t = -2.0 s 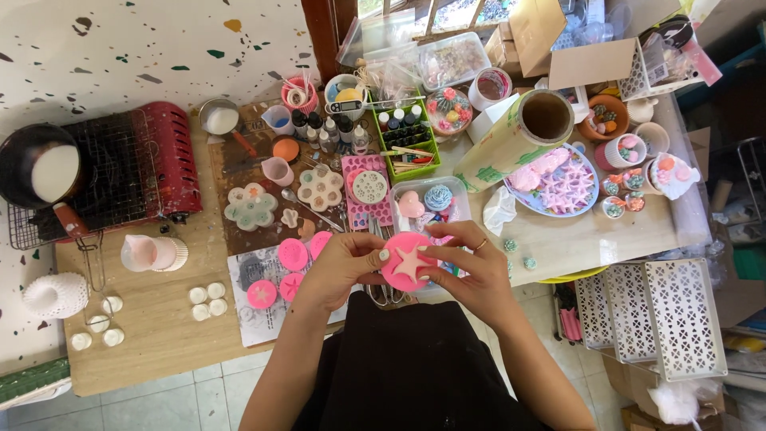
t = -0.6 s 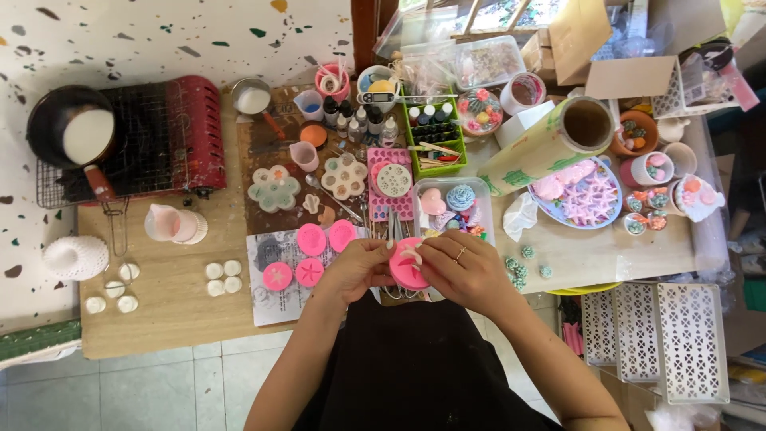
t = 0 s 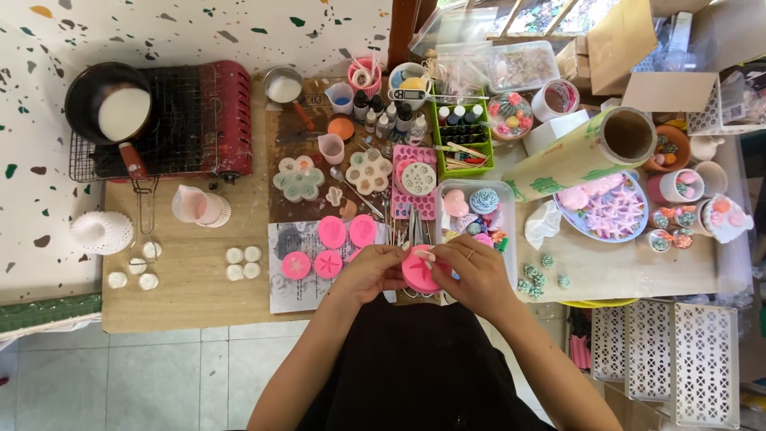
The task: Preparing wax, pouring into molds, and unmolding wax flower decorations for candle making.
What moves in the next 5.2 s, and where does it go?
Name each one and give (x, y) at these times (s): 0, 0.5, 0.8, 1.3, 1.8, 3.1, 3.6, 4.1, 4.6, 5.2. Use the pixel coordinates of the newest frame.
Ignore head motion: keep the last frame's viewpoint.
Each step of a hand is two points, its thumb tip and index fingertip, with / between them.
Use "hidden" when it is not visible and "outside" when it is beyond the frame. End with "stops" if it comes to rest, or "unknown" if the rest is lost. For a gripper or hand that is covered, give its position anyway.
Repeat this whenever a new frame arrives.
pink round starfish mold: (423, 268) (400, 261) (301, 231) (292, 231) (298, 228) stops
pale pink wax starfish: (425, 255) (437, 228) (432, 227) (424, 230) (375, 239) (348, 234) (364, 233) (398, 223) (439, 216) (474, 225)
wooden-handled knife: hidden hidden hidden hidden hidden hidden hidden (432, 289) (525, 258) (522, 239)
left hand: (405, 246)/(413, 255) (385, 250)/(386, 257) (294, 236)/(297, 237) (288, 224)/(293, 228) (369, 241)/(372, 238) (342, 237)/(344, 231) (358, 236)/(360, 230) (388, 226)/(393, 217) (425, 216)/(432, 205) (455, 221)/(462, 209)
right hand: (431, 264)/(433, 251) (452, 228)/(445, 224) (437, 237)/(442, 220) (436, 238)/(437, 233) (385, 252)/(385, 249) (416, 288)/(429, 278) (432, 309)/(440, 306) (425, 310)/(431, 314) (531, 305)/(523, 298) (507, 271)/(499, 231)

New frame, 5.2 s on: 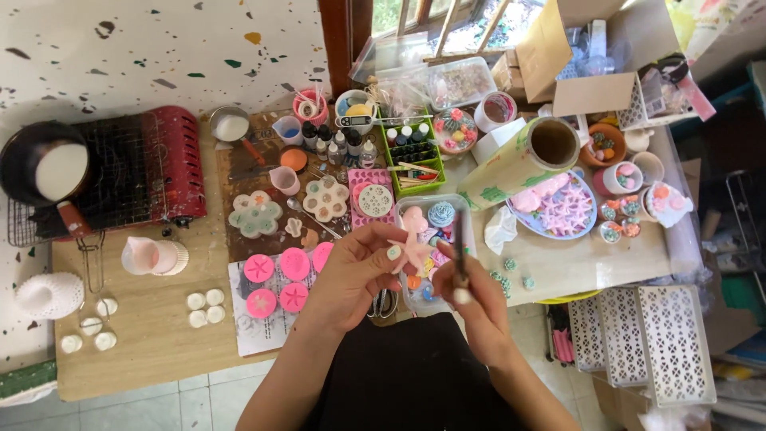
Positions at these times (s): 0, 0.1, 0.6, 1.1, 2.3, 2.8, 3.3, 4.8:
pale pink wax starfish: (412, 251) (412, 255) (419, 275) (421, 288) (423, 297) (420, 287) (369, 243) (355, 242)
wooden-handled knife: (461, 257) (452, 274) (430, 306) (430, 321) (428, 325) (428, 313) (408, 259) (393, 264)
left hand: (392, 250)/(400, 236) (394, 253)/(403, 241) (400, 272)/(406, 256) (402, 288)/(408, 271) (402, 297)/(411, 281) (399, 288)/(411, 274) (358, 252)/(354, 240) (332, 248)/(342, 234)
right hand: (450, 291)/(440, 252) (465, 288)/(441, 243) (448, 321)/(443, 271) (450, 334)/(440, 285) (450, 337)/(441, 294) (448, 330)/(446, 284) (422, 286)/(407, 241) (396, 278)/(404, 251)

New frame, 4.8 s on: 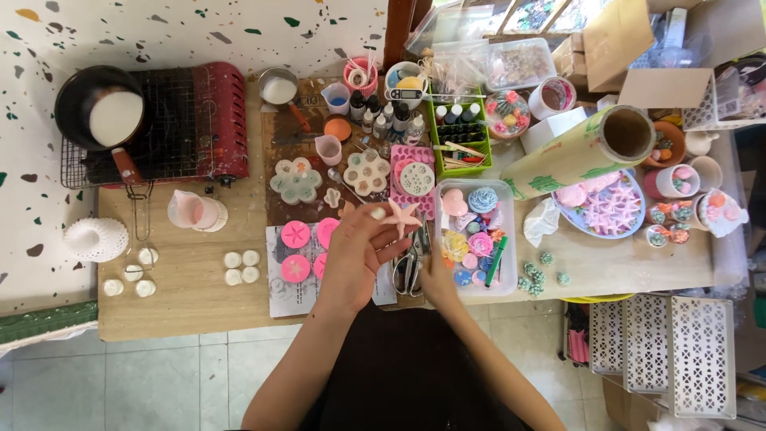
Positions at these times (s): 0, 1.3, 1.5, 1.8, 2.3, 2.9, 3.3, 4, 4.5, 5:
pale pink wax starfish: (402, 217) (536, 253) (540, 244) (619, 228) hidden hidden hidden hidden hidden hidden
pink round starfish mold: (294, 268) (294, 268) (294, 268) (294, 268) (294, 268) (297, 271) (291, 264) (434, 253) (455, 268) (468, 268)
pale pink wax starfish: (294, 268) (294, 268) (294, 268) (294, 268) (294, 268) (297, 271) (291, 264) (433, 256) (455, 271) (468, 271)
wooden-handled knife: (425, 245) (404, 266) (404, 266) (404, 266) (404, 266) (404, 266) hidden hidden hidden hidden
left hand: (379, 220)/(389, 207) (539, 262)/(532, 249) (526, 251)/(525, 231) (416, 249)/(404, 236) (307, 287)/(310, 289) (309, 277)/(282, 268) (312, 270)/(280, 258) (411, 243)/(411, 217) (445, 254)/(442, 214) (456, 274)/(447, 216)
right hand: (426, 261)/(437, 234) (550, 256)/(541, 255) (561, 247)/(556, 240) (623, 228)/(618, 229) (624, 243)/(630, 240) (455, 227)/(455, 225) (375, 250)/(377, 245) (460, 259)/(441, 243) (487, 269)/(463, 247) (500, 244)/(482, 248)

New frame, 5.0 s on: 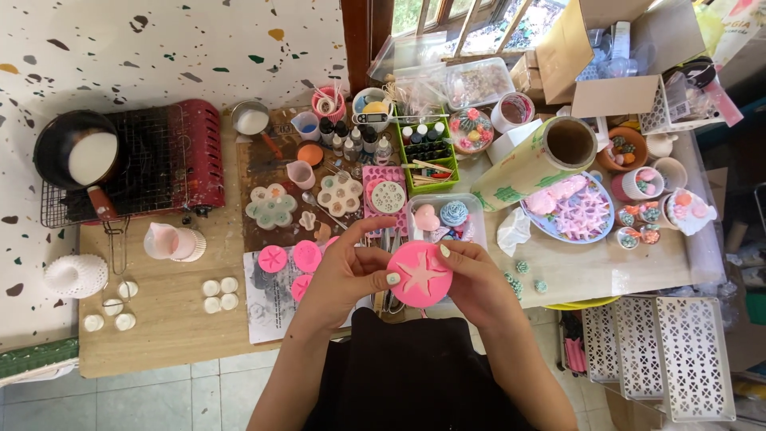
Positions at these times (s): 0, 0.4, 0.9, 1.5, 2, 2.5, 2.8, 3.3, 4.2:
pink round starfish mold: (420, 273) (420, 273) (435, 279) (442, 276) (458, 284) (424, 265) (395, 260) (362, 251) (248, 303)
pale pink wax starfish: (420, 275) (420, 275) (436, 280) (453, 278) (522, 256) (572, 246) (587, 225) hidden hidden
left hand: (398, 277)/(393, 224) (392, 266)/(403, 224) (409, 260)/(421, 234) (413, 255)/(419, 234) (439, 278)/(439, 254) (397, 265)/(397, 249) (369, 261)/(364, 248) (339, 258)/(332, 246) (253, 320)/(251, 310)
right hand: (448, 248)/(433, 253) (455, 263)/(426, 252) (447, 298)/(463, 250) (449, 293)/(465, 265) (492, 269)/(510, 251) (575, 242)/(568, 240) (587, 228)/(586, 220) (597, 233)/(598, 223) (541, 228)/(543, 223)

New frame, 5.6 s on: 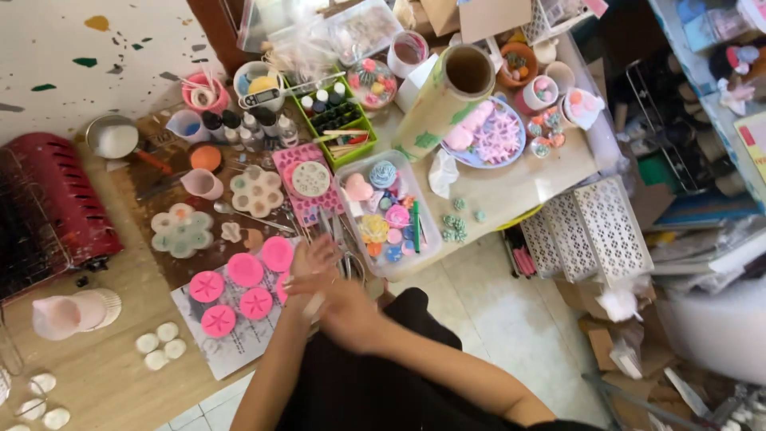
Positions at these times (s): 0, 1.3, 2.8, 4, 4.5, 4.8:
translucent silicone measuring cup: (60, 316) (60, 316) (104, 329) outside (11, 388) (65, 356)
printed paper sheet: (242, 309) (241, 350) outside stops
left hand: (334, 261)/(334, 244) (207, 392)/(203, 377) (139, 333)/(98, 323) outside/(22, 327) (28, 319)/(70, 309) (66, 306)/(104, 301)
right hand: (318, 291)/(299, 290) (331, 295)/(323, 287) (146, 326)/(141, 316) unknown

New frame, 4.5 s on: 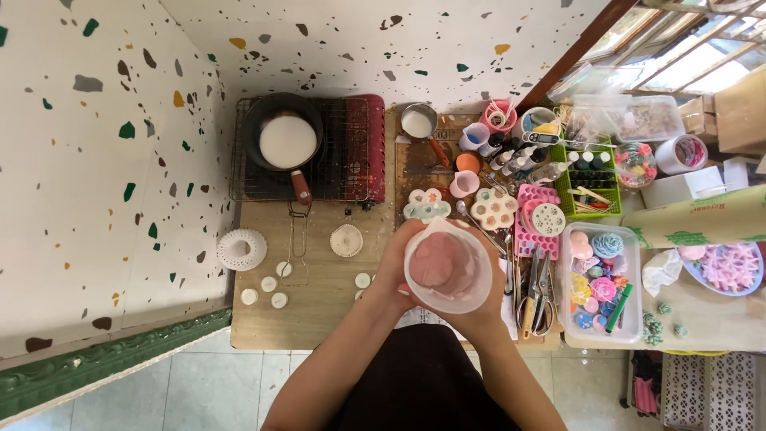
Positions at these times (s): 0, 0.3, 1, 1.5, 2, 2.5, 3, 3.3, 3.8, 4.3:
translucent silicone measuring cup: (446, 268) (446, 263) (460, 267) (448, 275) (442, 271) (427, 278) (418, 279) (414, 277) (412, 266) (420, 284)
left hand: (424, 222)/(454, 231) (420, 223)/(443, 233) (432, 240)/(449, 232) (415, 234)/(437, 241) (408, 230)/(436, 236) (392, 226)/(419, 231) (386, 222)/(414, 238) (384, 219)/(412, 236) (385, 230)/(411, 230) (392, 251)/(415, 254)
right hand: (404, 292)/(458, 227) (413, 277)/(447, 240) (422, 288)/(452, 231) (416, 282)/(438, 256) (407, 294)/(446, 238) (469, 283)/(456, 258) (429, 301)/(425, 263) (434, 297)/(423, 276) (420, 298)/(442, 250) (405, 308)/(423, 260)

